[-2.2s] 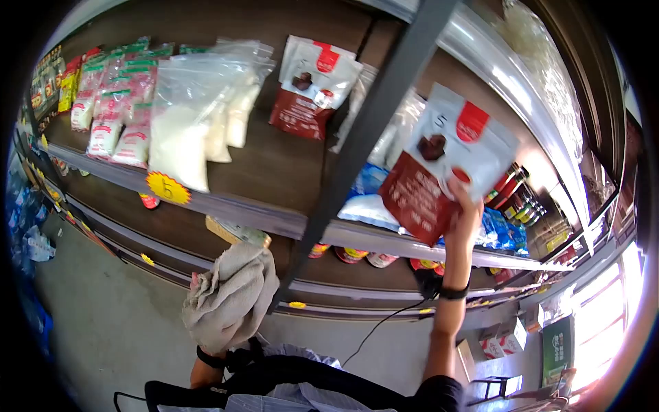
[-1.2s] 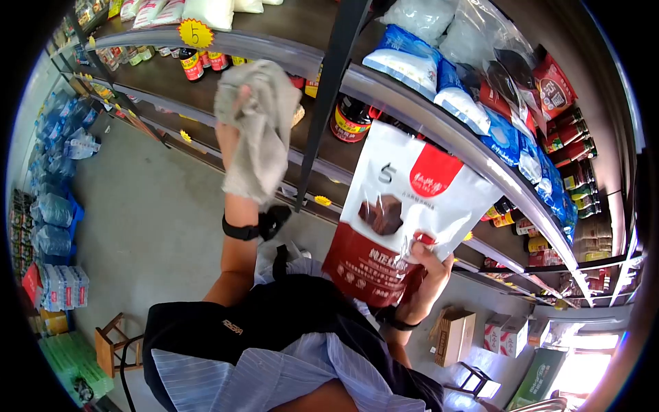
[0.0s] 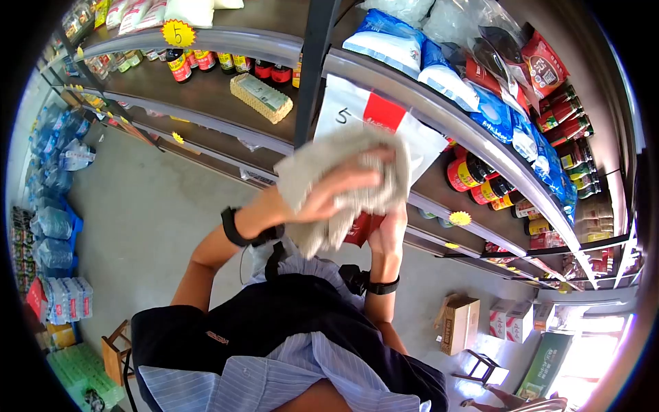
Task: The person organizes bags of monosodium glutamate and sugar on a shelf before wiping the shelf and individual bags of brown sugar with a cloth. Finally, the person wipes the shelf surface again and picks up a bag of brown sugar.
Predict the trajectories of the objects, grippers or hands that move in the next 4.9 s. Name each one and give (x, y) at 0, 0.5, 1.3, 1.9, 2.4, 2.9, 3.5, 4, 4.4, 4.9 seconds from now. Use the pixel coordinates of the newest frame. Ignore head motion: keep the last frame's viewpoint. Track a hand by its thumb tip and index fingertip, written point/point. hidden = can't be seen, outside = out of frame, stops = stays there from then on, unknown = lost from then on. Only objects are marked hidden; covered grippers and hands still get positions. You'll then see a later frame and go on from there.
beige cleaning cloth: (345, 180) (350, 203) (344, 198) (328, 163) (307, 241) (274, 237) (290, 158) (350, 200) (380, 169) (399, 194)
red and white brown sugar bag: (376, 139) (359, 151) (370, 147) (352, 209) (412, 172) (318, 208) (351, 198) (366, 181) (349, 231) (396, 180)
left hand: (355, 194)/(378, 174) (357, 225)/(387, 221) (368, 236)/(390, 223) (335, 168)/(366, 157) (316, 242)/(324, 218) (296, 209)/(305, 188) (291, 146)/(290, 125) (359, 249)/(375, 240) (394, 201)/(414, 193) (399, 224)/(418, 216)
right hand: (399, 182)/(378, 168) (388, 187)/(367, 172) (407, 198)/(387, 172) (395, 190)/(365, 175) (439, 194)/(421, 171) (341, 214)/(357, 182) (367, 214)/(369, 193) (401, 205)/(373, 191) (401, 201)/(383, 184) (423, 206)/(404, 187)

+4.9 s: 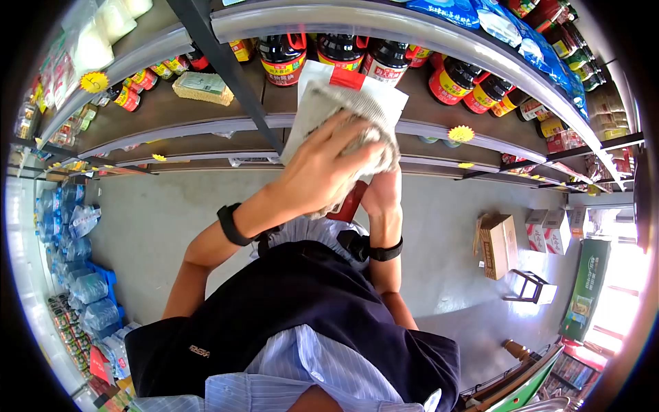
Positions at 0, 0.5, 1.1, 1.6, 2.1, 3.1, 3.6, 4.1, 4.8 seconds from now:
beige cleaning cloth: (345, 129) (362, 131) (335, 175) (321, 160) (291, 194) (203, 138) (167, 152) (141, 152) (142, 148)
red and white brown sugar bag: (345, 113) (376, 122) (361, 127) (375, 126) (386, 118) (384, 7) outside outside outside
left hand: (359, 165)/(377, 148) (363, 156)/(385, 138) (330, 210)/(350, 199) (324, 196)/(335, 180) (280, 160)/(287, 153) (208, 115)/(216, 100) (169, 131)/(180, 116) (141, 136)/(150, 123) (134, 136)/(146, 120)
right hand: (391, 133)/(359, 118) (406, 133)/(380, 118) (408, 130)/(375, 116) (427, 125)/(400, 109) (454, 126)/(430, 102) outside outside outside outside

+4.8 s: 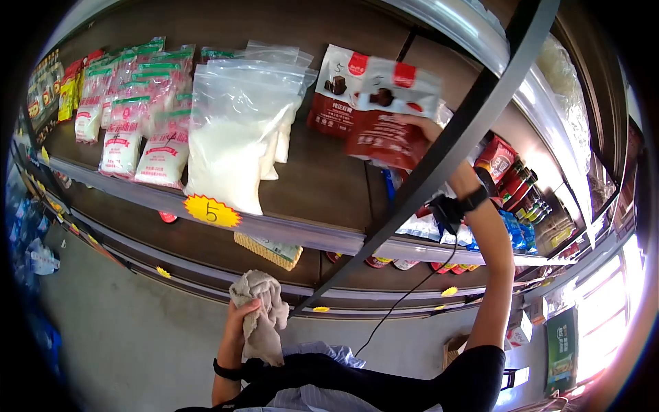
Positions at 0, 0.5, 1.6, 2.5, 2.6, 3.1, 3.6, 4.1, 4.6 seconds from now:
beige cleaning cloth: (262, 311) (340, 310) (441, 313) (420, 324) (414, 334) (419, 339) (399, 340) (406, 348) (370, 336)
red and white brown sugar bag: (393, 115) (477, 254) (439, 281) (438, 282) (444, 285) (453, 299) (443, 304) (446, 285) (428, 300)
left hand: (259, 299)/(258, 281) (326, 301)/(339, 284) (442, 339)/(467, 321) (419, 349)/(447, 338) (411, 353)/(439, 346) (426, 322)/(417, 304) (409, 328)/(406, 314) (415, 333)/(416, 329) (368, 322)/(369, 312)
right hand: (401, 118)/(392, 119) (482, 273)/(481, 261) (449, 322)/(433, 303) (466, 304)/(447, 292) (477, 303)/(459, 288) (473, 332)/(458, 309) (462, 340)/(447, 316) (465, 321)/(462, 306) (472, 312)/(455, 300)

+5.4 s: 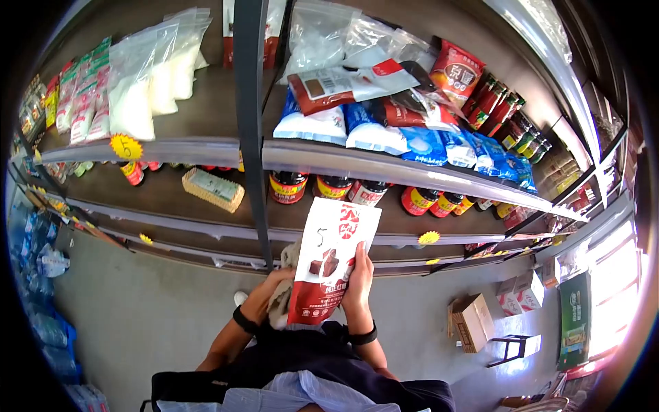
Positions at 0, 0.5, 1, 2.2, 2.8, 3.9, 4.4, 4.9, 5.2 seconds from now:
beige cleaning cloth: (283, 288) (247, 271) (221, 261) (170, 251) (354, 190) (283, 239) (293, 206) (281, 239) (289, 239)
red and white brown sugar bag: (332, 263) (487, 142) (482, 142) (482, 142) (482, 142) (482, 142) (482, 142) hidden hidden
red and white brown sugar bag: (270, 33) (270, 33) (270, 33) (264, 11) (407, 229) (332, 261) (321, 259) (343, 247) (344, 255)
left hand: (293, 267)/(307, 262) (217, 245)/(241, 229) (197, 250)/(204, 238) (158, 245)/(174, 227) (373, 273)/(386, 213) (303, 210)/(287, 188) (275, 221)/(297, 211) (293, 239)/(284, 209) (303, 230)/(292, 214)
right hand: (363, 242)/(347, 239) (508, 153)/(499, 144) (477, 82)/(485, 78) outside (406, 247)/(402, 217) (327, 273)/(308, 249) (321, 275)/(343, 241) (334, 262)/(372, 240) (338, 271)/(371, 253)

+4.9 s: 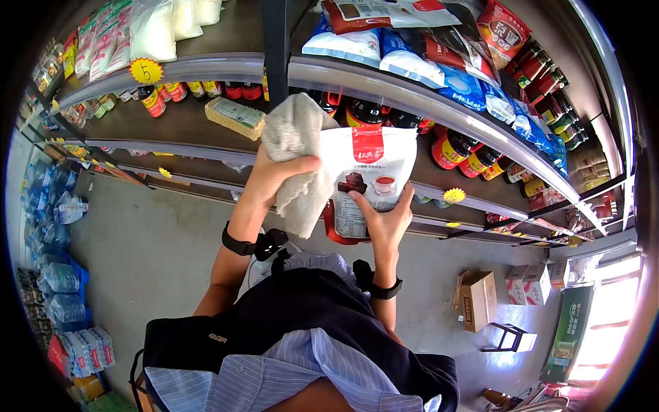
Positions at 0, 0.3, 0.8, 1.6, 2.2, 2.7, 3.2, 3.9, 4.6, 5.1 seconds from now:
beige cleaning cloth: (299, 154) (307, 157) (343, 164) (283, 238) (295, 250) (477, 230) (387, 223) (361, 229) (400, 220) (360, 231)
red and white brown sugar bag: (366, 180) (365, 189) (389, 151) (328, 209) (344, 235) (354, 230) (336, 215) (337, 182) (330, 210) (343, 199)
left hand: (311, 154)/(306, 124) (324, 148)/(314, 130) (362, 209)/(371, 188) (306, 196)/(316, 189) (314, 211)/(331, 214) (330, 236)/(342, 229) (346, 206)/(361, 195) (316, 159)/(354, 161) (294, 177)/(340, 175) (324, 230)/(332, 229)
right hand: (354, 192)/(398, 175) (357, 203)/(395, 189) (356, 202)/(376, 188) (379, 190)/(350, 189) (364, 227)/(362, 214) (507, 253)/(505, 224) (354, 229)/(374, 199) (346, 229)/(343, 205) (376, 221)/(376, 205) (349, 228)/(347, 218)

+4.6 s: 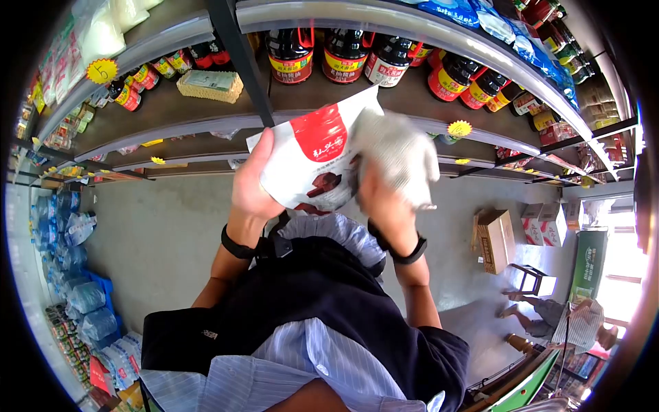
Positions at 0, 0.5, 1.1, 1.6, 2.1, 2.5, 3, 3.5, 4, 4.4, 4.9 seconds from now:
beige cleaning cloth: (396, 157) (349, 174) (323, 176) (326, 193) (351, 146) (309, 144) (313, 131) (334, 135) (334, 152) (351, 127) (289, 173)
red and white brown sugar bag: (314, 157) (326, 142) (335, 139) (322, 153) (280, 122) (276, 95) (269, 88) (250, 81) (245, 85) (271, 90) (227, 112)
left hand: (255, 125)/(308, 111) (307, 180)/(317, 178) (300, 178)/(314, 152) (306, 180)/(324, 149) (224, 96)/(263, 84) (222, 63)/(238, 46) (243, 84)/(256, 78) (207, 84)/(228, 70) (197, 106)/(210, 87) (220, 106)/(236, 90) (250, 125)/(264, 111)
right hand: (367, 161)/(364, 142) (335, 173)/(330, 161) (314, 192)/(301, 181) (314, 194)/(300, 177) (299, 183)/(311, 143) (302, 126)/(324, 75) (313, 102)/(326, 91) (288, 146)/(299, 129) (312, 143)/(329, 124) (317, 128)/(339, 94) (275, 199)/(276, 158)

